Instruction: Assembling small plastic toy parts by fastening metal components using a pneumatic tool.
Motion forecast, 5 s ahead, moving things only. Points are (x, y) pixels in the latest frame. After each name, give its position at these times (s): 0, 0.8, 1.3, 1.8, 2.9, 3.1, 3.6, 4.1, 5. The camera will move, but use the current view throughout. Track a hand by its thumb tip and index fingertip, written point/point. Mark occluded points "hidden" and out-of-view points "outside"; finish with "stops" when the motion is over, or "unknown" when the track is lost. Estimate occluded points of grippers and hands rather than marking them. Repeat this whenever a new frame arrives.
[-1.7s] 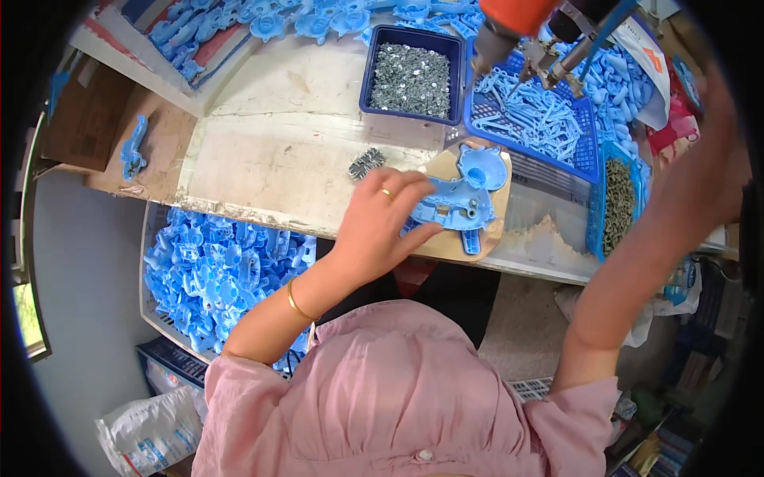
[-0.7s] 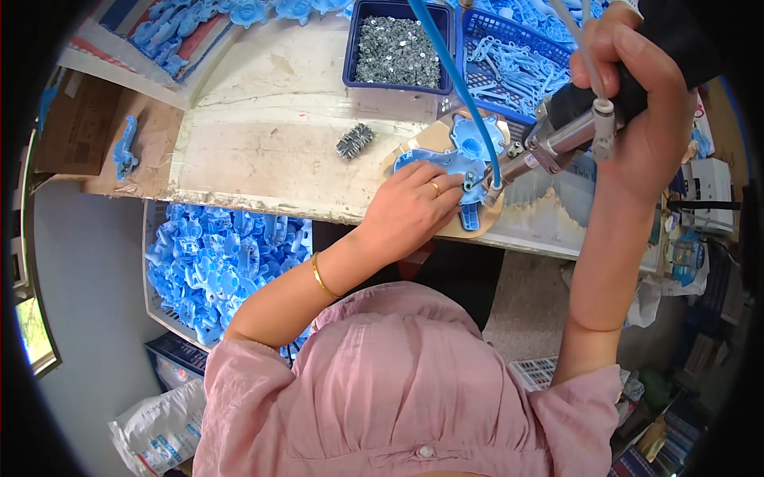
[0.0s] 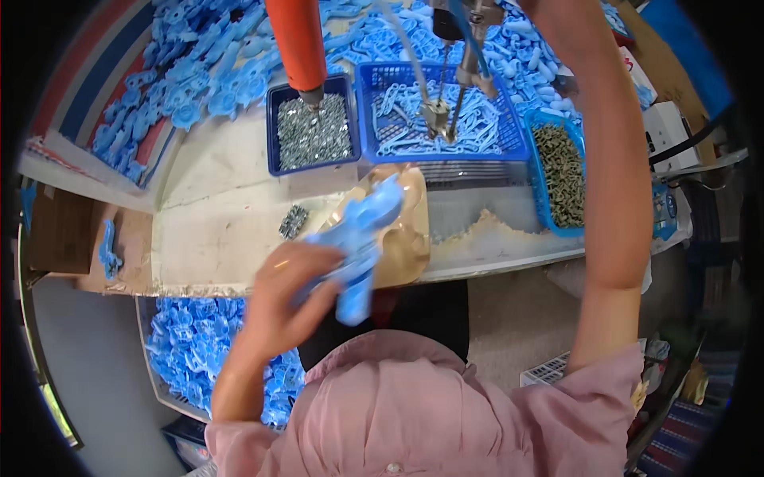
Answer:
blue plastic toy body shell: hidden hidden hidden hidden (198, 120) (207, 127) (401, 196) (389, 217) (398, 223)
black pneumatic screwdriver with hoses: (460, 24) (397, 30) stops
small blue plastic toy leg: hidden (540, 73) (450, 206) (345, 244) (340, 264) stops
small blue plastic toy leg: hidden hidden hidden (515, 95) (409, 248) (411, 259) stops
left hand: (333, 285)/(332, 268) (369, 307)/(379, 266) (442, 258)/(458, 232) (347, 281)/(352, 260) (205, 158)/(203, 145) (205, 182)/(205, 172) (341, 263)/(309, 201) (353, 269)/(337, 213) (369, 261)/(365, 214)

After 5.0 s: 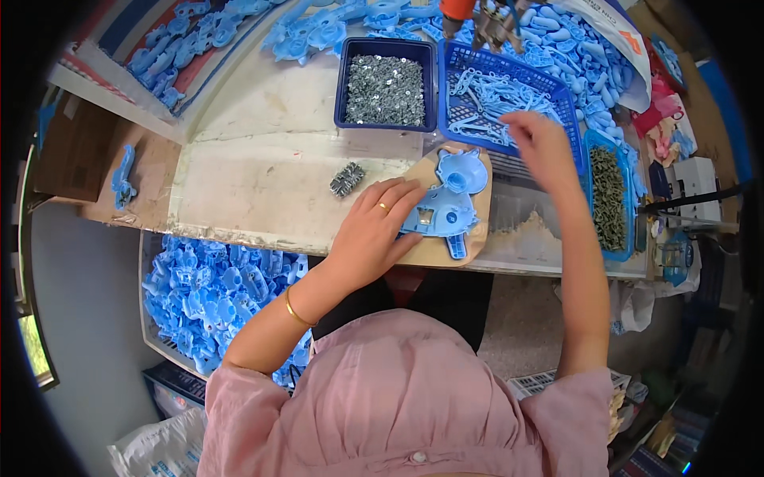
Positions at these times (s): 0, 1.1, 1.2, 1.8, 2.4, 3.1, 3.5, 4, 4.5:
blue plastic toy body shell: (444, 205) (429, 196) (429, 196) (429, 196) (429, 196) (429, 196) (431, 207) stops
thin blue plastic lever: (506, 126) (460, 223) (459, 223) (461, 219) (479, 232) (447, 221) (431, 216) (424, 211) (422, 210)
small metal spring: hidden hidden hidden (603, 202) (487, 226) (467, 230) (454, 212) hidden hidden
left hand: (413, 238)/(420, 189) (451, 233)/(459, 231) (451, 232)/(458, 231) (453, 225)/(459, 228) (481, 235)/(468, 226) (457, 236)/(451, 226) (410, 217)/(415, 180) (408, 216)/(408, 200) (415, 210)/(408, 200)
right hand: (505, 141)/(495, 130) (602, 198)/(603, 192) (597, 197)/(599, 193) (602, 187)/(599, 188) (501, 227)/(493, 223) (474, 232)/(477, 218) (457, 208)/(461, 190) (453, 219)/(454, 207) (430, 177)/(438, 142)

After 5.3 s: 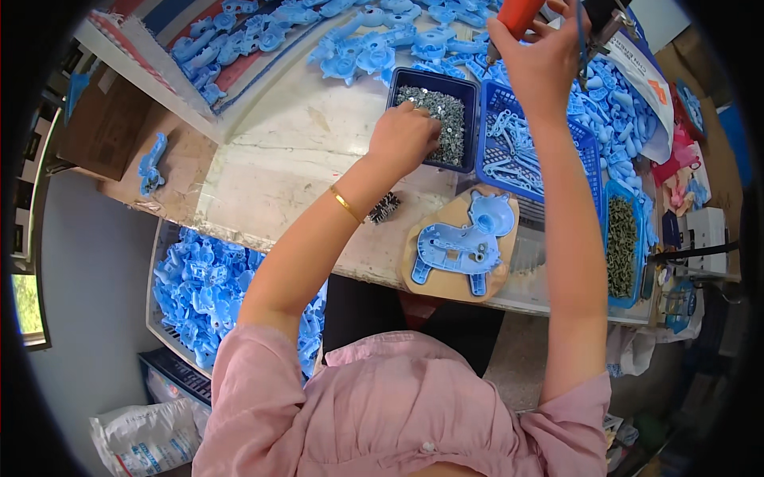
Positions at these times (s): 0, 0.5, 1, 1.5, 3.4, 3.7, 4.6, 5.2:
blue plastic toy body shell: (463, 244) (463, 244) (463, 244) (460, 249) (460, 246) (472, 250) (473, 244) (479, 243)
orange electric screwdriver: (519, 14) (549, 65) (564, 132) (531, 149) (517, 84) stops
black pneumatic screwdriver with hoses: (599, 21) (599, 21) (599, 21) (599, 21) (599, 21) (586, 53) (593, 196) (635, 135)
left hand: (432, 149)/(429, 138) (453, 170)/(444, 162) (473, 243)/(463, 226) (454, 259)/(450, 218) (444, 267)/(434, 210) (456, 280)/(459, 238) (470, 277)/(468, 259) (465, 276)/(466, 262)
right hand: (499, 17)/outside (504, 103)/(519, 53) (486, 165)/(493, 121) (453, 196)/(461, 153) (601, 125)/(586, 73) unknown

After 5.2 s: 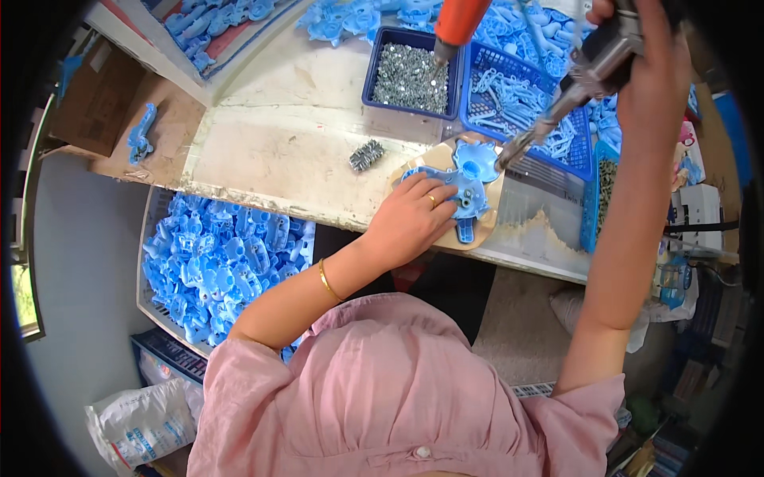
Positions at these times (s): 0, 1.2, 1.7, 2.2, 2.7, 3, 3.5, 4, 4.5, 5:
blue plastic toy body shell: (463, 188) (460, 183) (462, 185) (461, 187) (458, 186) (452, 189) (437, 190) (437, 190) (437, 190) (444, 188)
orange electric screwdriver: (461, 19) outside outside outside outside outside (469, 2) outside (473, 5) (483, 20)
left hand: (450, 225)/(450, 210) (453, 223)/(453, 210) (454, 223)/(455, 209) (453, 224)/(453, 208) (447, 224)/(450, 208) (423, 213)/(432, 197) (443, 52)/(472, 62) (465, 46)/(455, 64) (383, 55)/(417, 81) (409, 211)/(414, 200)

